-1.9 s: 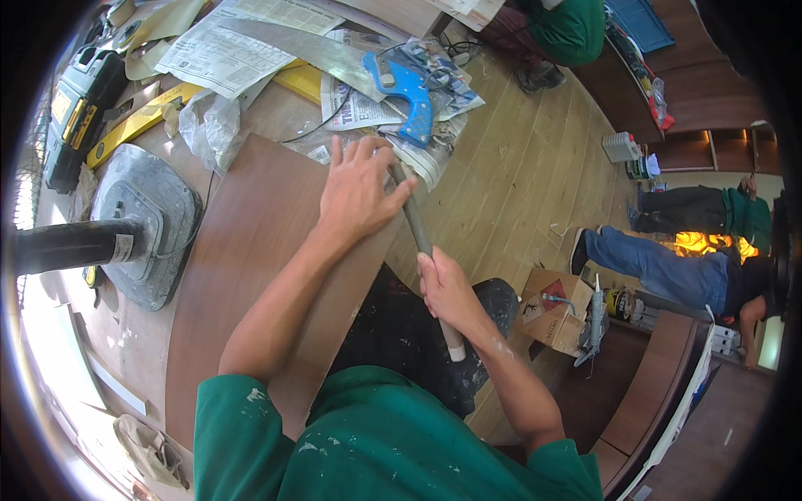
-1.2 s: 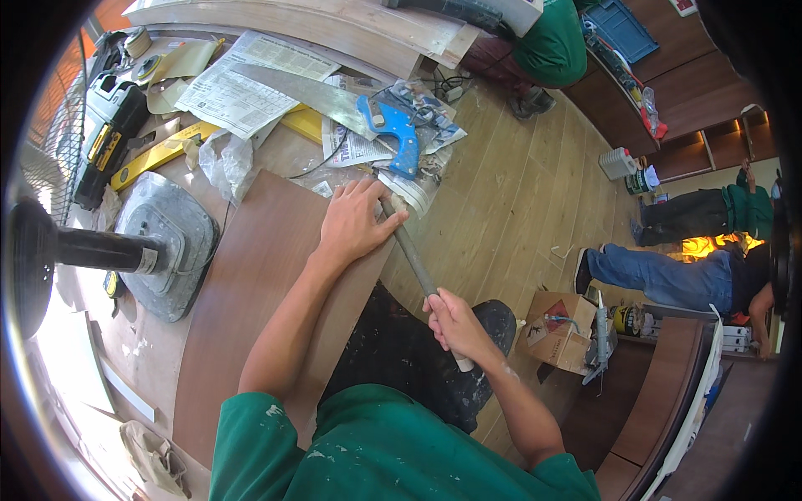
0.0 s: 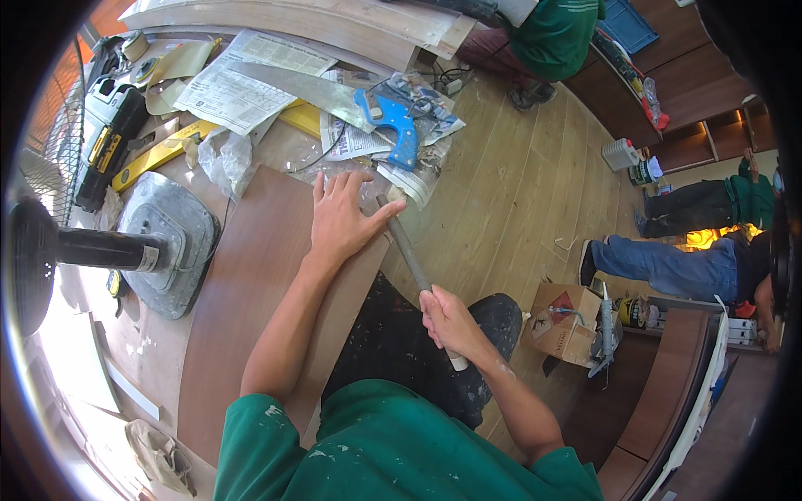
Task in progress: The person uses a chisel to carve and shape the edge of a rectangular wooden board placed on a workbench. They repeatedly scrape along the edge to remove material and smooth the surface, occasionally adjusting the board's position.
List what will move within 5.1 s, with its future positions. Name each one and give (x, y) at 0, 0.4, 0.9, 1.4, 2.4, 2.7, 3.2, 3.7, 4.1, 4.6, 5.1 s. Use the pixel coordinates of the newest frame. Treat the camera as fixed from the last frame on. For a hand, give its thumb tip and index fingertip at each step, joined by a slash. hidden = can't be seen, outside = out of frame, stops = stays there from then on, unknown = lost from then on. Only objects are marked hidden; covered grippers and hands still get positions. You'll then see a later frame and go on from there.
long gray metal chisel with pale handle end: (424, 283) (417, 286) (404, 276) (414, 305) (397, 310) (387, 307) (387, 322) (392, 339) (370, 327) (384, 347) (367, 346)
left hand: (398, 205)/(368, 176) (397, 214)/(374, 178) (381, 203)/(358, 165) (388, 219)/(359, 177) (366, 234)/(333, 187) (362, 234)/(321, 188) (358, 249)/(319, 201) (360, 268)/(314, 217) (337, 255)/(304, 211) (344, 278)/(306, 231) (322, 268)/(303, 232)
right hand: (424, 293)/(425, 312) (418, 299)/(420, 317) (405, 285)/(409, 305) (413, 317)/(415, 335) (396, 321)/(401, 338) (388, 317)/(392, 334) (386, 337)/(391, 352) (394, 353)/(399, 367) (373, 340)/(380, 355) (385, 359)/(391, 373) (368, 357)/(375, 372)

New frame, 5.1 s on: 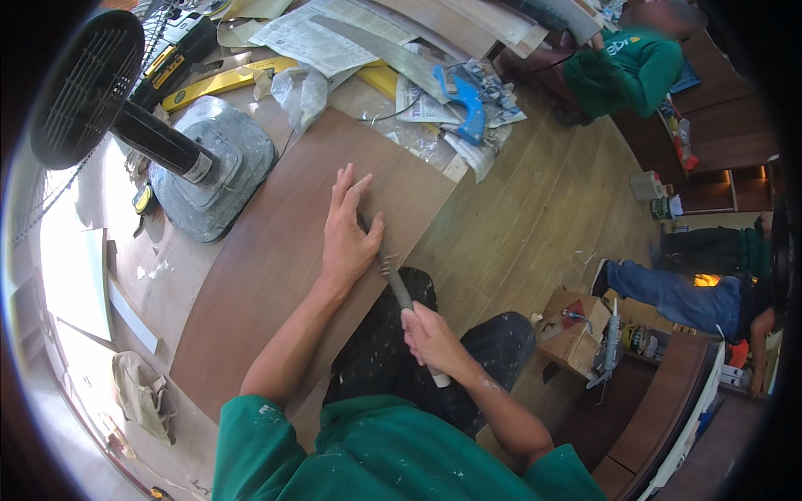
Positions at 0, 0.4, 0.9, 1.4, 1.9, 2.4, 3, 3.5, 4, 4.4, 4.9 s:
long gray metal chisel with pale handle end: (405, 299) (410, 297) (412, 304) (398, 295) (406, 324) (391, 319) (380, 328) (386, 352) (375, 348) (375, 357) (370, 373)
left hand: (378, 212)/(368, 173) (397, 215)/(370, 166) (410, 253)/(372, 172) (397, 230)/(364, 159) (399, 261)/(362, 193) (380, 249)/(348, 190) (372, 255)/(340, 199) (376, 283)/(329, 222) (355, 279)/(318, 222) (356, 290)/(321, 234) (352, 313)/(309, 250)
right hand: (404, 310)/(407, 328) (408, 305)/(409, 322) (410, 315)/(410, 333) (395, 298)/(396, 316) (403, 334)/(401, 350) (390, 329)/(391, 347) (378, 337)/(380, 353) (382, 365)/(384, 380) (374, 361)/(378, 376) (371, 371)/(375, 385) (369, 387)/(374, 399)

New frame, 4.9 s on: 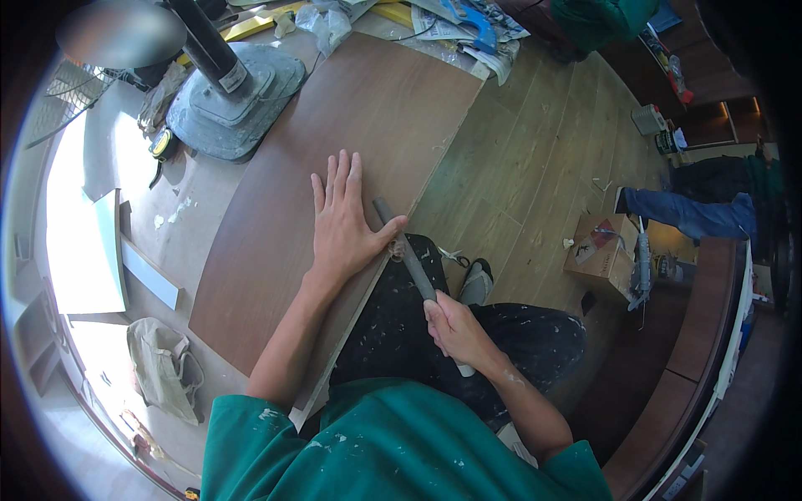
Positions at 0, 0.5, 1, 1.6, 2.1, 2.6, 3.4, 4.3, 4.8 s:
long gray metal chisel with pale handle end: (425, 288) (394, 269) (408, 299) (400, 313) (403, 315) (404, 310) (394, 334) (380, 345) (379, 360)
left hand: (400, 216)/(350, 153) (372, 200)/(331, 148) (380, 229)/(338, 173) (389, 242)/(355, 163) (396, 252)/(356, 164) (380, 242)/(329, 183) (365, 264)/(325, 202) (347, 275)/(302, 221) (348, 300)/(296, 244)
right hand: (426, 303)/(431, 320) (396, 285)/(404, 299) (405, 315)/(412, 327) (404, 326)/(409, 337) (403, 325)/(407, 337) (404, 324)/(407, 335) (391, 345)/(395, 356) (378, 358)/(385, 367) (380, 375)/(387, 381)

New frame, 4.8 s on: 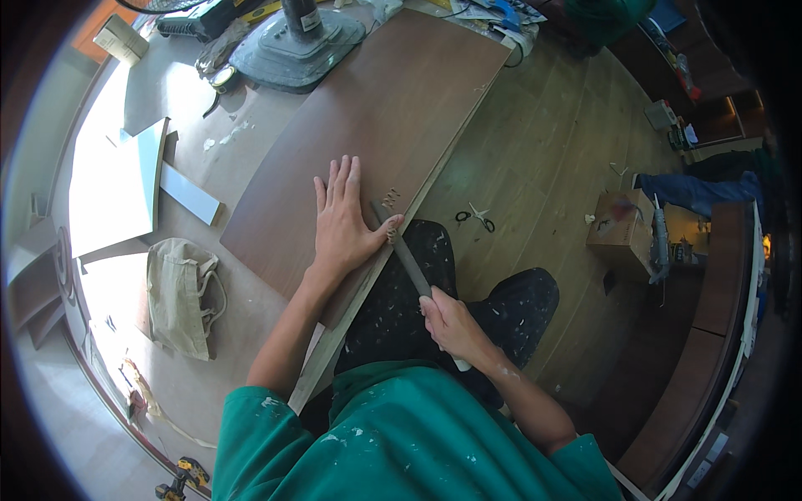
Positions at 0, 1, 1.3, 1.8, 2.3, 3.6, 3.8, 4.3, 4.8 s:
long gray metal chisel with pale handle end: (421, 286) (410, 300) (383, 283) (388, 304) (391, 326) (355, 324) (375, 334) (352, 333) (360, 341)
left hand: (396, 216)/(352, 156) (376, 227)/(345, 173) (352, 217)/(326, 171) (350, 234)/(320, 186) (357, 267)/(308, 213) (310, 271)/(270, 239) (325, 280)/(282, 241) (310, 280)/(265, 249) (324, 289)/(281, 252)
right hand: (422, 300)/(427, 312) (408, 315)/(415, 326) (387, 296)/(395, 308) (389, 321)/(397, 329) (395, 344)/(405, 353) (362, 341)/(375, 345) (382, 350)/(394, 355) (362, 350)/(374, 354) (368, 358)/(380, 363)

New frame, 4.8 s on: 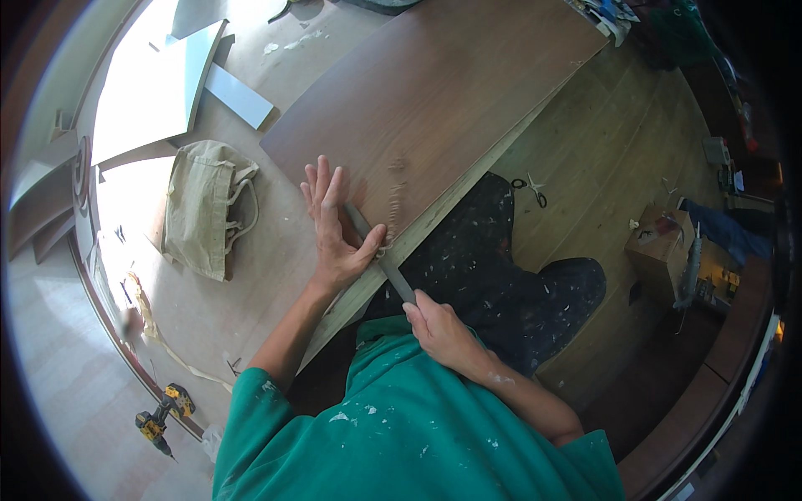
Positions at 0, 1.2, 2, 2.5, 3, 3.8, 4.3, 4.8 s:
long gray metal chisel with pale handle end: (401, 286) (366, 278) (597, 317) (594, 287) (593, 315) (605, 104) (612, 82) (619, 87)
rectangular brown wooden board: (431, 90) (431, 90) (431, 90) (431, 90) (431, 90) (438, 53) (459, 55) (459, 58)
left hand: (378, 220)/(341, 167) (344, 216)/(326, 174) (520, 216)/(518, 148) (495, 186)/(491, 122) (589, 138)/(592, 112) (572, 57)/(562, 14) (595, 59)/(585, 32) (597, 58)/(586, 36)
right hand: (407, 307)/(417, 314) (369, 295)/(379, 301) (600, 315)/(587, 327) (588, 288)/(579, 283) (587, 317)/(578, 311) (605, 105)/(605, 120) (610, 82)/(615, 96) (615, 86)/(617, 91)

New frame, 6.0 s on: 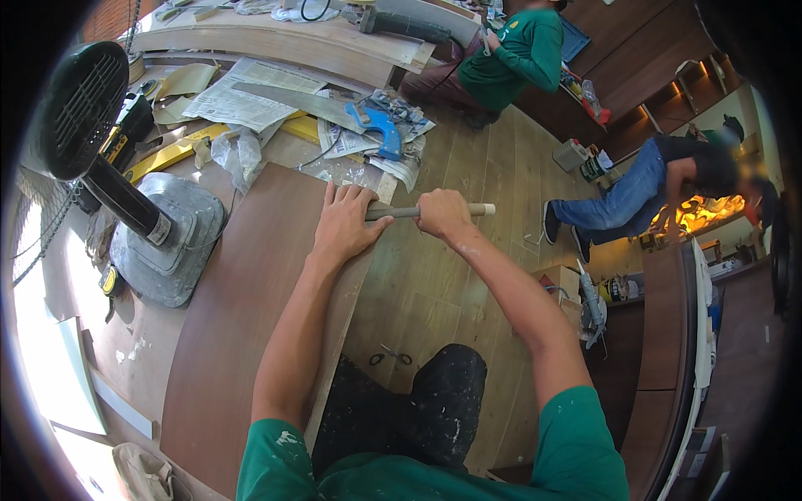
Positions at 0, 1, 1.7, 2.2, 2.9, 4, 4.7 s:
long gray metal chisel with pale handle end: (429, 212) (423, 213) (426, 221) (421, 232) (404, 230) (422, 224) (418, 208)
left hand: (392, 221)/(372, 198) (390, 224)/(372, 199) (386, 211)/(370, 191) (386, 209)/(360, 169) (383, 218)/(354, 173) (387, 220)/(365, 191) (387, 217)/(365, 196)
right hand: (420, 217)/(427, 215) (418, 215)/(421, 215) (415, 218)/(427, 222) (417, 235)/(425, 247) (392, 226)/(409, 241) (409, 230)/(417, 227) (413, 214)/(414, 213)

